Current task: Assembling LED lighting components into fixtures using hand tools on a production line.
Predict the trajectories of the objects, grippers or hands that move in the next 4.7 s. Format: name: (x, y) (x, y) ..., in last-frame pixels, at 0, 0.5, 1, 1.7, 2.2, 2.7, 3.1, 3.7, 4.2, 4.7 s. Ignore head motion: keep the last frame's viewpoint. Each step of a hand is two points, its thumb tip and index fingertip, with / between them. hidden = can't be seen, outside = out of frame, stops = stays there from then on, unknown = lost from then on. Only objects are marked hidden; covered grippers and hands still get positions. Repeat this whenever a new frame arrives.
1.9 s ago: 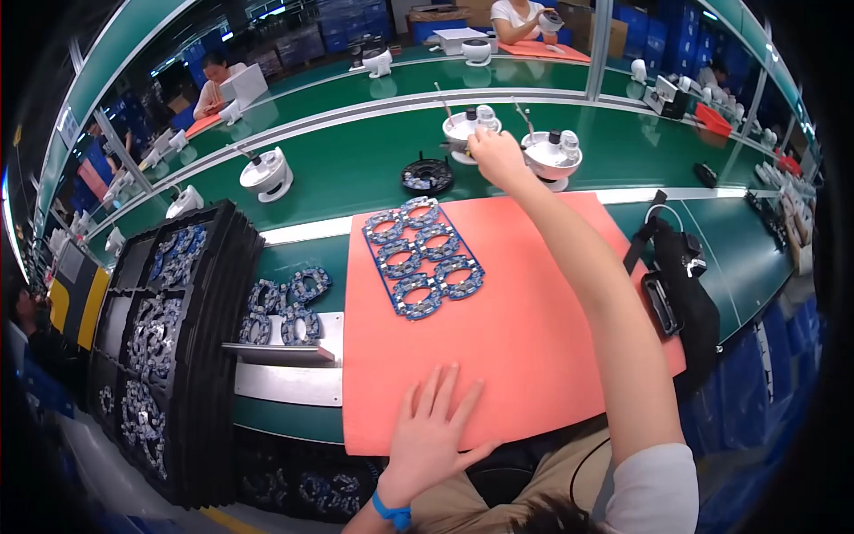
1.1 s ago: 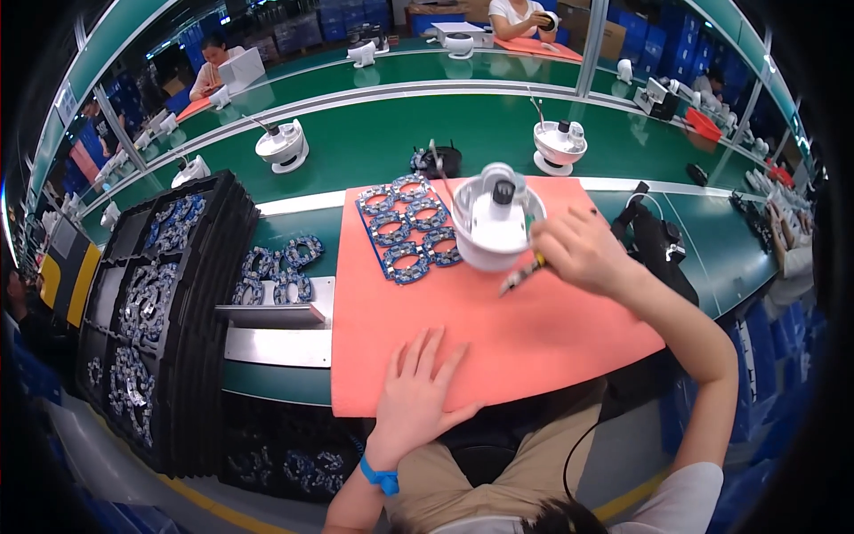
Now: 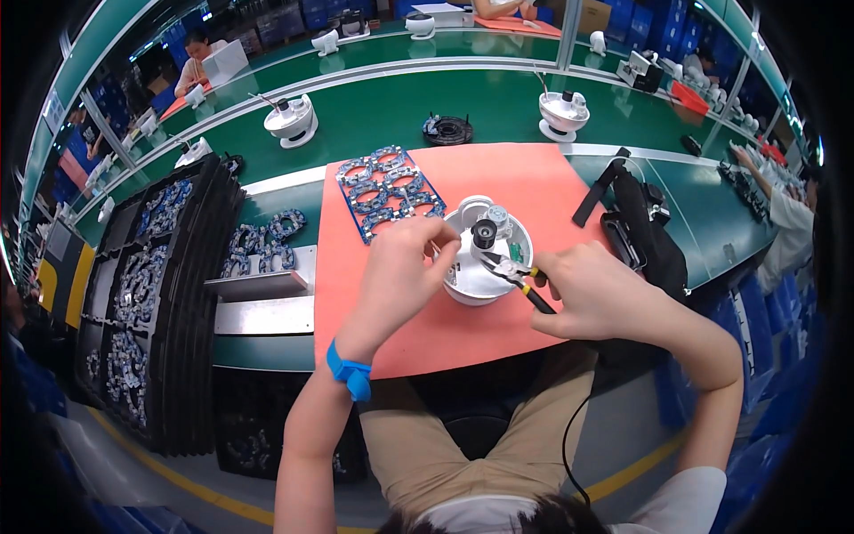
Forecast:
black and yellow cutting pliers: (520, 278) (488, 281) (487, 279) (510, 310) (514, 209) (454, 111) (402, 122) (404, 109) (488, 218) (576, 309)
white dome fixture with wires: (484, 254) (484, 254) (484, 254) (479, 250) (468, 181) (433, 102) (437, 95) stops
white dome fixture with wires: (291, 120) (291, 120) (291, 120) (291, 120) (291, 120) (291, 120) (291, 120) (378, 101) (431, 197) (492, 237)
blue panel of six ring circuit boards: (388, 192) (388, 192) (388, 192) (388, 192) (388, 192) (388, 191) (386, 223) (389, 231) (389, 232) (397, 235)
left hand: (454, 247)/(453, 241) (447, 247)/(447, 240) (446, 247)/(445, 242) (455, 399)/(455, 395) (443, 348)/(440, 323) (423, 268)/(404, 230) (420, 262)/(409, 267) (410, 260)/(404, 265) (404, 258)/(399, 261) (508, 382)/(495, 350)
right hand: (543, 311)/(552, 279) (500, 305)/(535, 287) (512, 298)/(524, 286) (519, 321)/(521, 292) (516, 221)/(517, 203) (464, 120)/(463, 112) (413, 125)/(406, 114) (415, 111)/(412, 107) (500, 224)/(493, 207) (536, 336)/(554, 285)

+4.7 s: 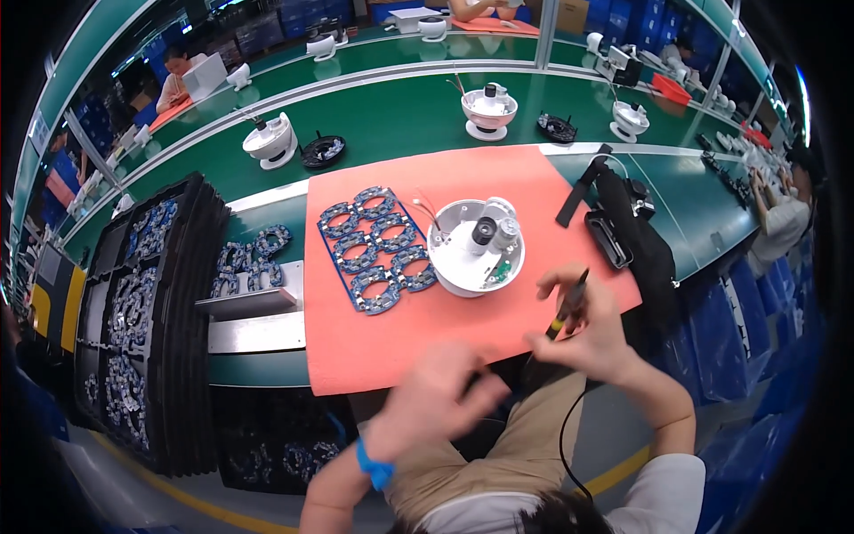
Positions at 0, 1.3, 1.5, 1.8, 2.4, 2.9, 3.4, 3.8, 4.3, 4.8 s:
black and yellow cutting pliers: (566, 311) (448, 286) (445, 279) (447, 275) (448, 270) (450, 267) (452, 267) (447, 264) (456, 277) (490, 309)
left hand: (501, 386)/(486, 355) (387, 362)/(374, 353) (389, 358)/(374, 353) (391, 358)/(377, 352) (393, 358)/(380, 354) (393, 359)/(382, 355) (432, 261)/(430, 238) (452, 228)/(449, 222) (434, 195)/(433, 193) (401, 264)/(402, 259)
right hand: (526, 340)/(543, 288) (446, 295)/(401, 299) (441, 289)/(401, 289) (444, 287)/(403, 285) (446, 281)/(410, 283) (444, 263)/(448, 297) (441, 268)/(442, 293) (432, 268)/(433, 293) (440, 290)/(450, 324) (499, 297)/(493, 268)

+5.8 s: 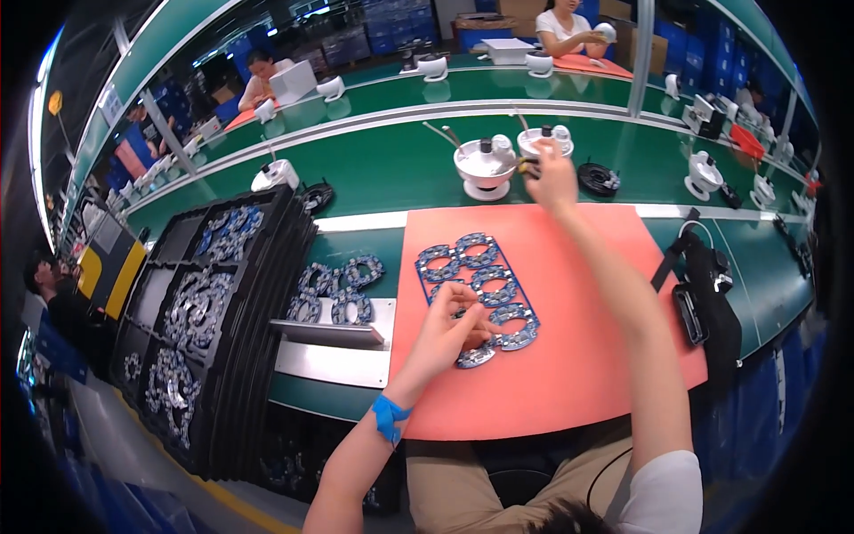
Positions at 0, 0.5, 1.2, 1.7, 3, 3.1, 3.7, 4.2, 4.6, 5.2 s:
black and yellow cutting pliers: (528, 167) (572, 166) (634, 329) (621, 242) (607, 254) (609, 248) (600, 339) (546, 182) (547, 246) (535, 251)
white dome fixture with wires: (544, 147) (565, 151) (588, 301) (588, 301) (588, 301) (588, 301) (590, 290) (543, 167) (575, 170) (575, 170)
left hand: (480, 303)/(475, 296) (459, 294)/(467, 299) (556, 315)/(539, 308) (550, 267)/(541, 260) (540, 262)/(530, 261) (537, 263)/(526, 263) (476, 269)/(469, 276) (474, 271)/(466, 278) (468, 269)/(460, 275) (540, 458)/(540, 452)
right hand: (527, 174)/(534, 145) (579, 173)/(574, 158) (622, 349)/(626, 323) (635, 246)/(635, 222) (626, 257)/(626, 245) (628, 256)/(629, 243) (601, 326)/(602, 309) (557, 185)/(551, 175) (550, 248)/(554, 235) (541, 261)/(544, 246)

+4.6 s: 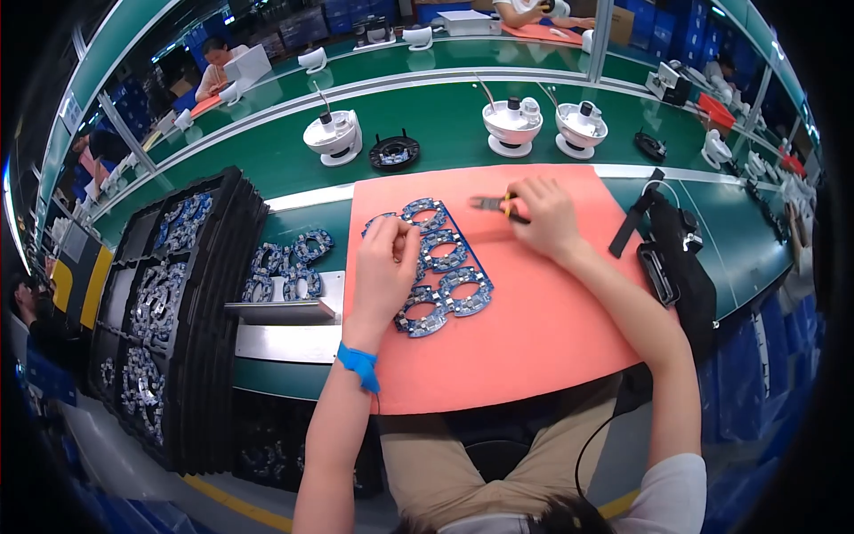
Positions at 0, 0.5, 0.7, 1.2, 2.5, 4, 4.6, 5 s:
black and yellow cutting pliers: (507, 206) (495, 212) (495, 212) (506, 213) (504, 211) (617, 244) (581, 275) (574, 274)
white dome fixture with wires: (332, 136) (332, 136) (332, 136) (332, 136) (412, 116) (558, 306) stops
left hand: (417, 233)/(409, 240) (514, 432)/(513, 425) (497, 414)/(500, 398) (445, 364)/(452, 340) (409, 145)/(399, 129) (479, 302)/(467, 276) (512, 266)/(510, 262) (521, 272)/(518, 267)
right hand: (511, 208)/(513, 194) (502, 223)/(505, 206) (502, 224)/(506, 209) (516, 223)/(519, 210) (514, 221)/(516, 208) (612, 254)/(610, 246) (606, 272)/(611, 272) (598, 271)/(606, 273)

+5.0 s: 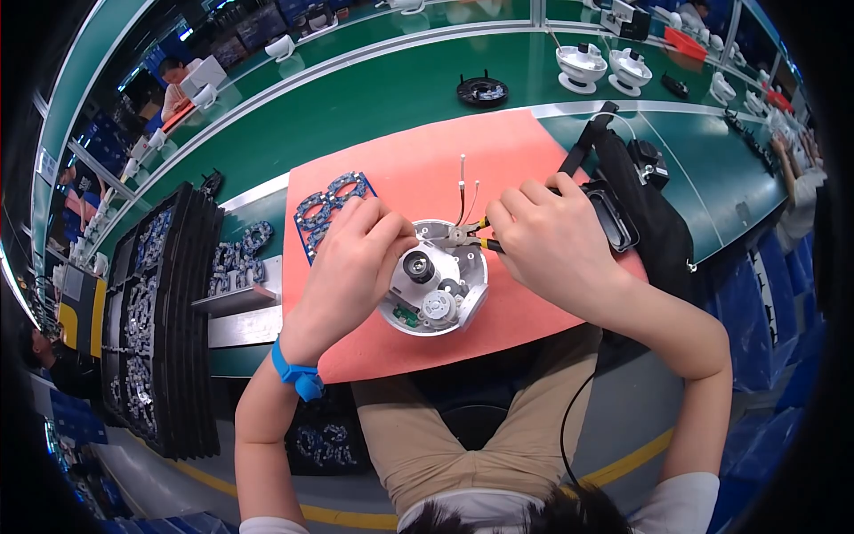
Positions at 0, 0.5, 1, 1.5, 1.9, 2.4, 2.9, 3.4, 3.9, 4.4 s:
black and yellow cutting pliers: (480, 236) (479, 235) (483, 238) (486, 238) (486, 238) (486, 239) (526, 243) (494, 325) (445, 129) (442, 87)
white dome fixture with wires: (432, 278) (432, 278) (432, 278) (432, 278) (432, 278) (432, 278) (432, 278) (427, 279) (405, 113) (413, 80)
left hand: (408, 243)/(402, 238) (409, 244)/(403, 239) (402, 244)/(399, 238) (402, 243)/(398, 238) (405, 245)/(400, 243) (401, 245)/(396, 242) (361, 313)/(354, 314) (459, 378)/(453, 375) (434, 390)/(433, 384) (346, 364)/(337, 335)

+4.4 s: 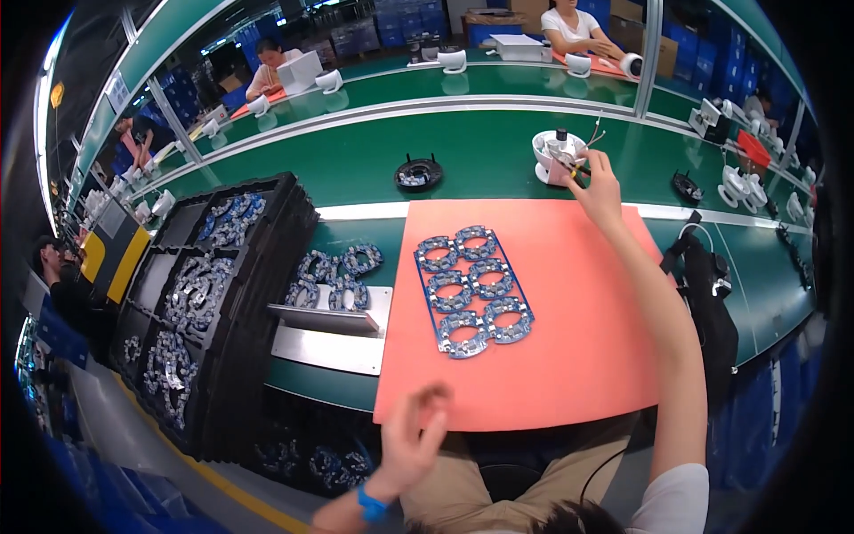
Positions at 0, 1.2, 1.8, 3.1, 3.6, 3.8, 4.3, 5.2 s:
black and yellow cutting pliers: (575, 170) (601, 262) stops
white dome fixture with wires: (559, 158) (622, 180) stops
blue panel of six ring circuit boards: (472, 290) (489, 276) (494, 311) (508, 347) stops
left hand: (444, 411)/(441, 382) (440, 229)/(461, 234) (444, 239)/(481, 244) (458, 254)/(502, 272) (466, 255)/(508, 270) (465, 256)/(503, 270) (466, 255)/(505, 276) (465, 258)/(506, 277)
right hand: (570, 175)/(583, 161) (510, 280)/(513, 271) (514, 267)/(511, 256) (493, 292)/(494, 279) (484, 296)/(478, 282) (480, 300)/(474, 287) (477, 311)/(474, 298) (516, 294)/(515, 284)

